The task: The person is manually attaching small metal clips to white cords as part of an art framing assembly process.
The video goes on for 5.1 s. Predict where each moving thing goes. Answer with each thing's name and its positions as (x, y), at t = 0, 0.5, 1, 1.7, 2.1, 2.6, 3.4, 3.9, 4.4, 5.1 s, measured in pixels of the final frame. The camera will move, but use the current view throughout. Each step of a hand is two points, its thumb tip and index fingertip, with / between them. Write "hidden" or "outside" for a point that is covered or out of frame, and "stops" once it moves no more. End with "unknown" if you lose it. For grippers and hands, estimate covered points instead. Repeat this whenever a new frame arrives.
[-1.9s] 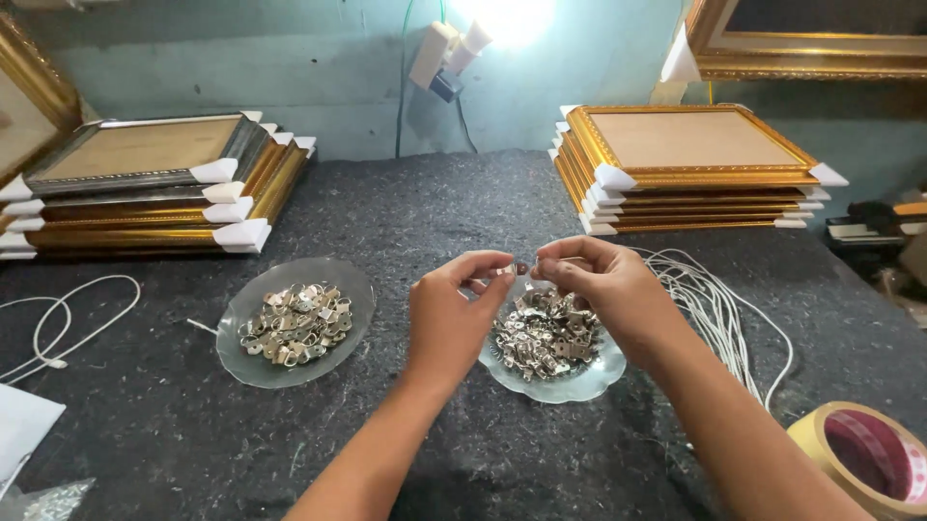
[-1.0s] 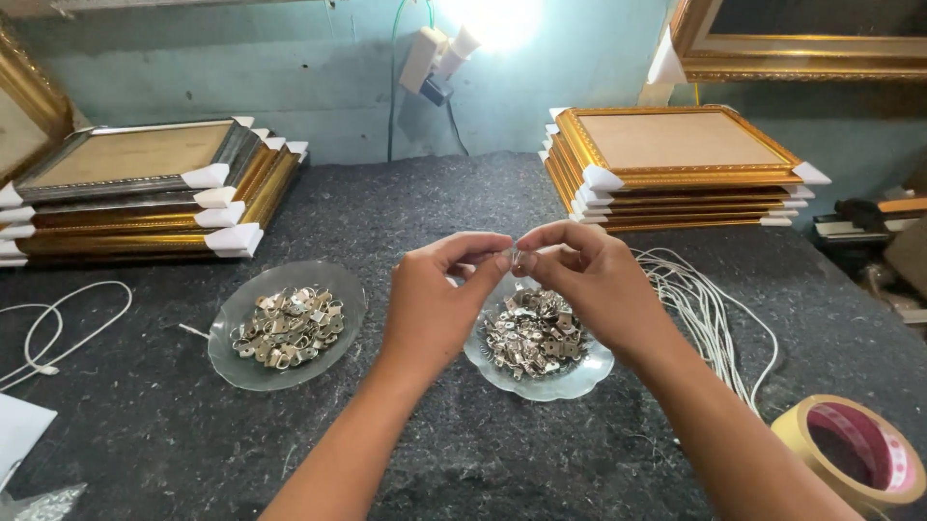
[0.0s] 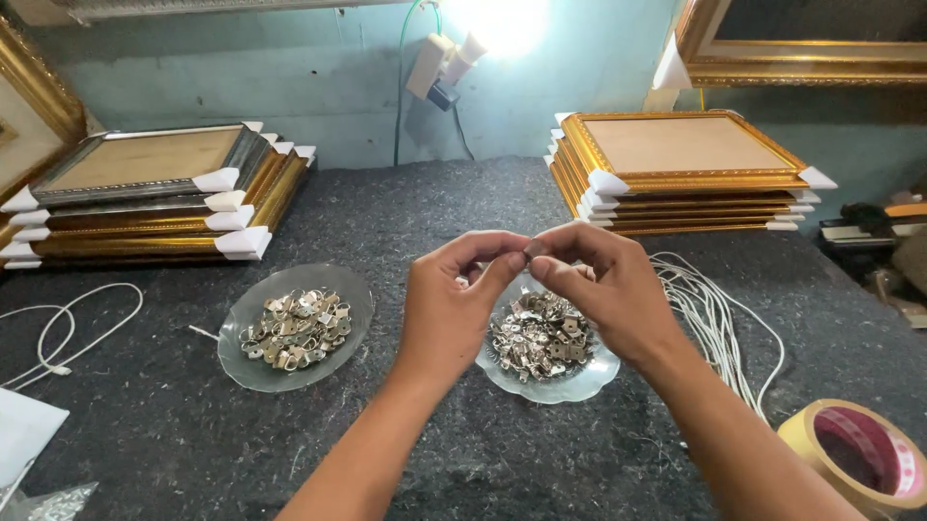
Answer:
small silver metal clip: (529, 253) (535, 248) (530, 251) (525, 246) (529, 256) (396, 258) hidden hidden hidden hidden
small silver metal clip: hidden hidden hidden hidden hidden hidden (538, 287) (517, 271) (507, 297) (517, 304)
left hand: (526, 253)/(530, 240) (534, 259)/(525, 247) (523, 257)/(527, 250) (522, 252)/(515, 239) (518, 262)/(514, 248) (375, 259)/(391, 260) (457, 248)/(463, 247) (509, 273)/(509, 275) (501, 303)/(500, 301) (509, 307)/(518, 301)
right hand: (526, 267)/(526, 253) (532, 255)/(537, 259) (537, 252)/(523, 254) (544, 230)/(531, 238) (538, 237)/(529, 248) (571, 330)/(556, 321) (538, 287)/(534, 290) (523, 284)/(511, 268) (550, 327)/(541, 317) (548, 324)/(543, 322)

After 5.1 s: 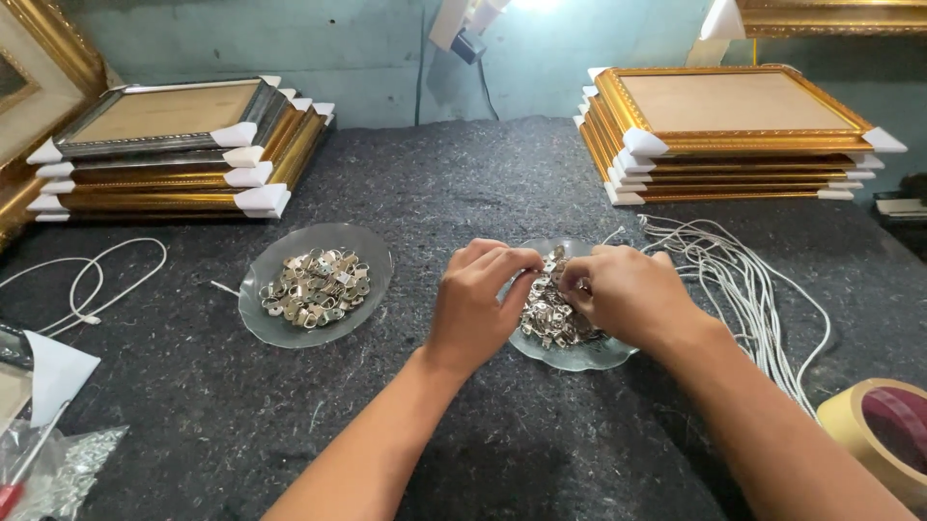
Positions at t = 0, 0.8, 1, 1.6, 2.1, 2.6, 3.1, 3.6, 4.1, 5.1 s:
small silver metal clip: (540, 269) (542, 267) (542, 265) (534, 232) (553, 224) (544, 220) (557, 219) (567, 222) (566, 219) (555, 205)
small metal hanger ring: hidden hidden (556, 261) (570, 224) (567, 222) hidden hidden hidden hidden hidden
left hand: (531, 273)/(541, 266) (533, 269)/(542, 266) (532, 265)/(536, 266) (525, 232)/(530, 234) (536, 223)/(542, 226) (534, 215)/(531, 212) (565, 237)/(561, 225) (566, 226)/(568, 226) (562, 224)/(572, 223) (554, 216)/(546, 211)
right hand: (571, 293)/(565, 290) (557, 286)/(568, 283) (558, 273)/(569, 275) (572, 229)/(566, 213) (575, 224)/(566, 209) (557, 236)/(561, 214) (572, 236)/(567, 223) (564, 229)/(567, 205) (564, 233)/(552, 212) (558, 210)/(558, 205)

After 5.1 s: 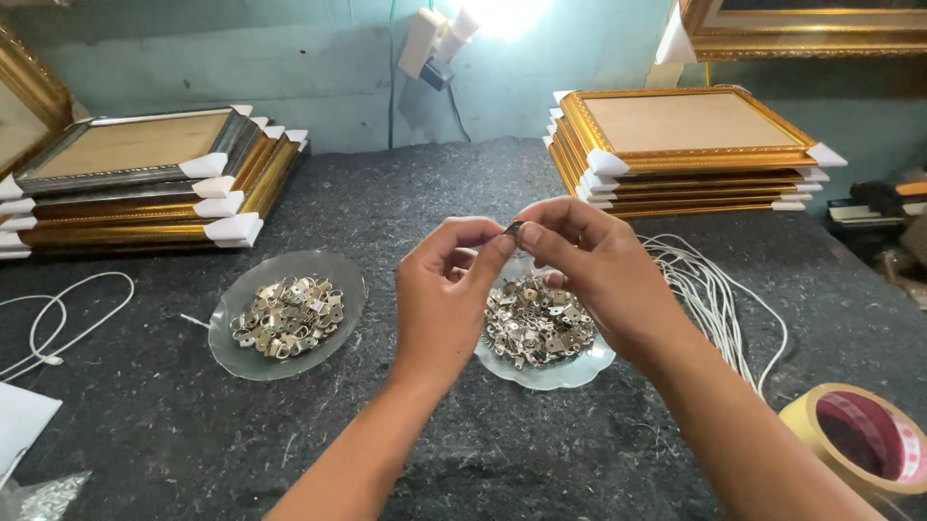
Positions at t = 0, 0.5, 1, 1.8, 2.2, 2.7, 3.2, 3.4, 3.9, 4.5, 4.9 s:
small silver metal clip: (514, 229) (510, 244) (509, 239) hidden hidden hidden (513, 264) (508, 261) (509, 262) (511, 262) (486, 240)
left hand: (513, 239)/(506, 234) (515, 251)/(516, 249) (504, 247)/(499, 251) (507, 296)/(500, 299) (509, 297)/(501, 300) (508, 298)/(502, 299) (508, 276)/(507, 276) (504, 274)/(503, 274) (502, 274)/(494, 285) (511, 278)/(502, 288) (483, 256)/(493, 256)
right hand: (515, 234)/(518, 227) (518, 234)/(495, 241) (514, 230)/(517, 233) (543, 259)/(537, 253) (543, 272)/(537, 257) (545, 274)/(537, 260) (520, 266)/(512, 255) (516, 271)/(512, 263) (515, 264)/(517, 262) (519, 267)/(520, 266) (591, 237)/(581, 248)

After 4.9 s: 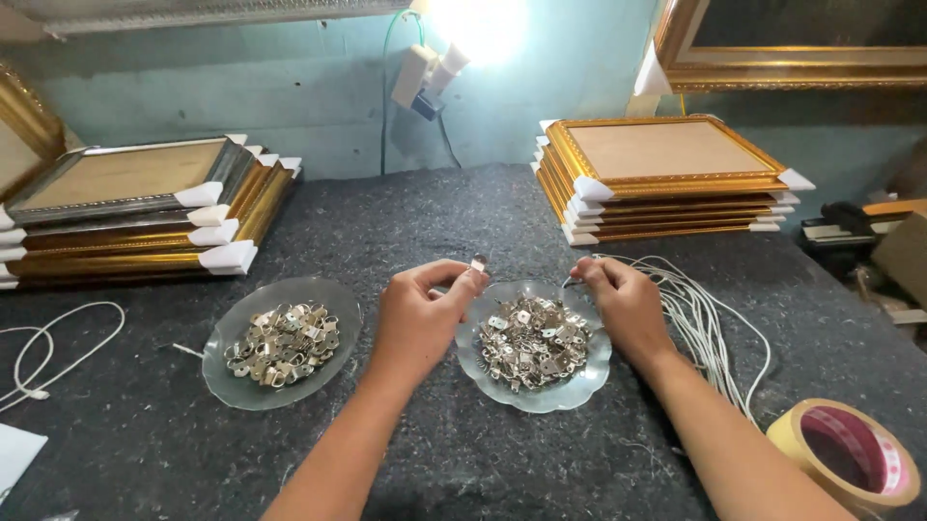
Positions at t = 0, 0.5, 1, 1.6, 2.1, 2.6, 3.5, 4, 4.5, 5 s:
small silver metal clip: (478, 265) (339, 238) hidden hidden hidden hidden hidden hidden hidden hidden
left hand: (475, 281)/(485, 281) (323, 252)/(333, 249) (221, 216)/(215, 203) (489, 306)/(455, 254) (489, 301)/(474, 261) (488, 298)/(476, 262) (492, 317)/(492, 309) (475, 302)/(470, 290) (480, 306)/(484, 304) (491, 310)/(487, 302)
right hand: (578, 260)/(569, 271) (581, 263)/(567, 294) (576, 262)/(563, 301) (571, 263)/(564, 291) (501, 327)/(489, 312) (509, 329)/(502, 323) (506, 311)/(501, 300) (544, 312)/(528, 309) (546, 326)/(540, 336) (532, 329)/(530, 329)

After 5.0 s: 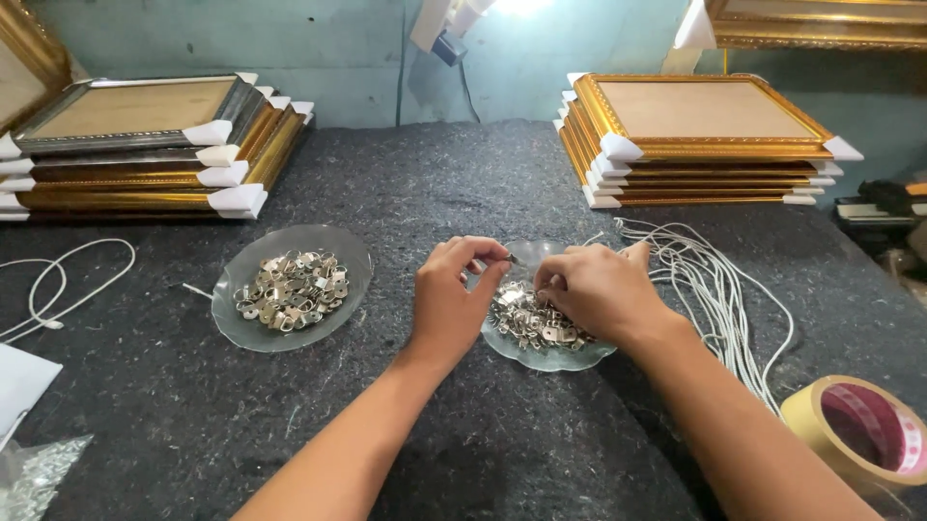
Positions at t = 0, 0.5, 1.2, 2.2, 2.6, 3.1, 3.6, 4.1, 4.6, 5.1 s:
small silver metal clip: (513, 259) (503, 250) (509, 253) (509, 254) (510, 254) (510, 254) (497, 234) (510, 230) (513, 230) (515, 236)
small metal hanger ring: hidden hidden hidden hidden hidden hidden hidden (548, 261) (535, 239) (527, 245)
left hand: (508, 267)/(504, 258) (495, 255)/(491, 253) (501, 257)/(494, 255) (501, 261)/(496, 256) (501, 261)/(496, 255) (502, 261)/(497, 255) (489, 241)/(483, 235) (503, 238)/(499, 229) stops
right hand: (548, 291)/(545, 291) (568, 282)/(556, 283) (556, 294)/(551, 290) (545, 279)/(547, 278) (564, 276)/(557, 270) (544, 295)/(547, 293) (543, 297)/(544, 296) (544, 261)/(552, 262) (538, 245)/(540, 236) (534, 246)/(534, 219)

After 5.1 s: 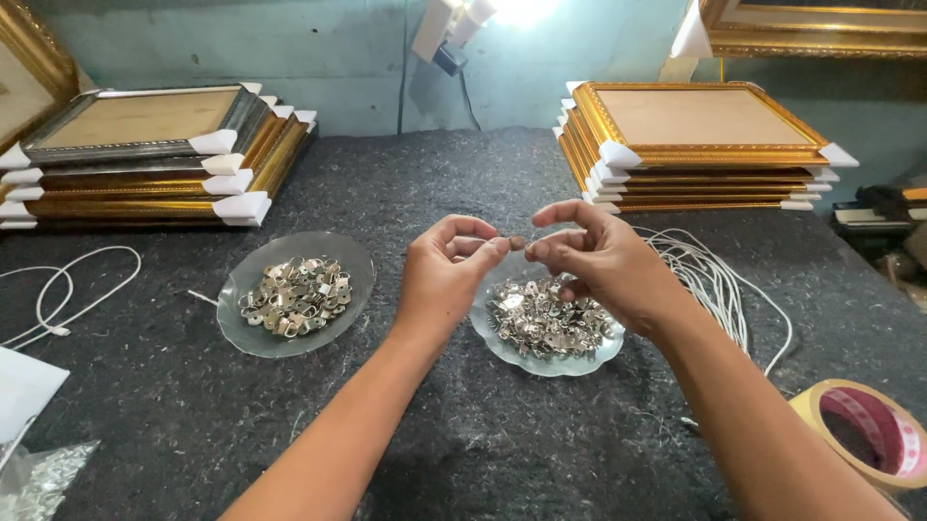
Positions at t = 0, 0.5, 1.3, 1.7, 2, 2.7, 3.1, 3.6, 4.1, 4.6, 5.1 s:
left hand: (506, 246)/(498, 233) (514, 238)/(510, 235) (519, 241)/(513, 214) (522, 240)/(518, 218) (517, 241)/(514, 222) (522, 258)/(516, 244) (520, 260)/(517, 248) (528, 254)/(526, 253) (517, 250)/(516, 250) (513, 246)/(513, 243) (511, 241)/(515, 254)
right hand: (534, 252)/(534, 226) (523, 260)/(523, 239) (521, 253)/(528, 225) (514, 248)/(518, 231) (516, 241)/(515, 228) (510, 246)/(522, 245) (512, 244)/(529, 214) (528, 228)/(539, 223) (528, 233)/(528, 230) (529, 236)/(522, 233) (524, 252)/(523, 250)

